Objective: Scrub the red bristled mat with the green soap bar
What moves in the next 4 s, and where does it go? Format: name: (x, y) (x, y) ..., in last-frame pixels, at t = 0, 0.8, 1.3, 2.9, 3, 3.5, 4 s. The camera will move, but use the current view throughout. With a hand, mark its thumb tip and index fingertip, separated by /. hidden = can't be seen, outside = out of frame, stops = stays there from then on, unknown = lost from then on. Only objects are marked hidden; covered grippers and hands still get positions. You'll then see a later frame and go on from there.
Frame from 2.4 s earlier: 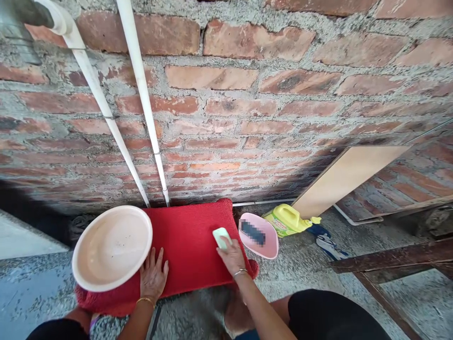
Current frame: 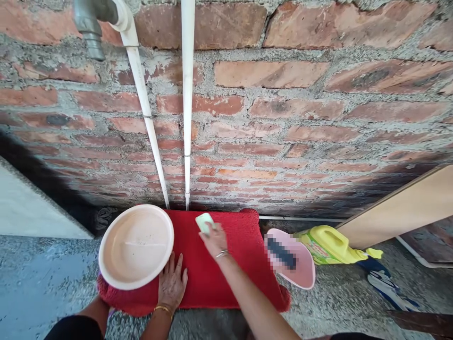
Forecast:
pale green soap bar: (205, 224) (241, 242) (219, 246) (292, 280) (294, 281) (282, 285) (248, 293)
left hand: (180, 269)/(179, 254) (178, 269)/(179, 256) (165, 280)/(169, 266) (166, 291)/(170, 271) (165, 293)/(170, 272) (160, 310)/(167, 280) (164, 307)/(168, 278)
right hand: (200, 233)/(204, 224) (232, 249)/(236, 241) (211, 256)/(214, 246) unknown

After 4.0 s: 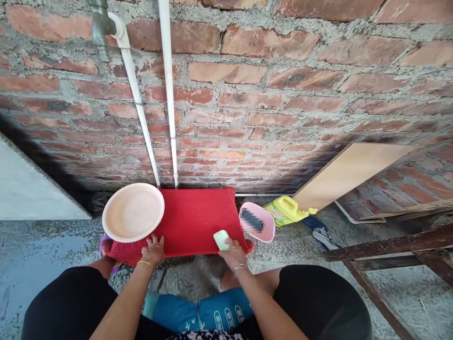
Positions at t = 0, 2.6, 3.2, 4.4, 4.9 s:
pale green soap bar: (222, 240) (160, 244) (193, 240) (198, 228) (173, 225)
left hand: (160, 253)/(163, 237) (143, 250)/(142, 240) (160, 252)/(163, 253) (157, 248)/(152, 248) (160, 251)/(153, 247)
right hand: (227, 252)/(230, 244) (158, 259)/(162, 250) (187, 247)/(193, 248) (193, 236)/(198, 233) (172, 235)/(176, 230)

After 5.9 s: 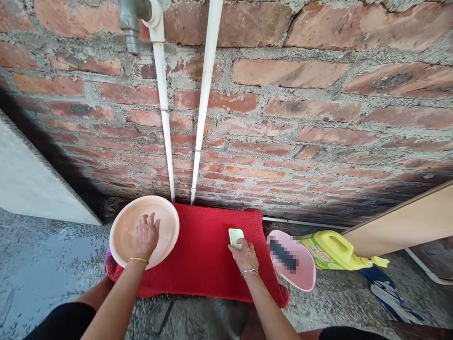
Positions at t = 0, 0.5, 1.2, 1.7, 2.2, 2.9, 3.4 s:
pale green soap bar: (236, 238) (189, 216) (193, 214) (254, 223) (230, 218) (200, 210) (251, 219)
right hand: (230, 244)/(234, 242) (188, 225)/(190, 219) (193, 223)/(194, 216) (250, 228)/(253, 225) unknown

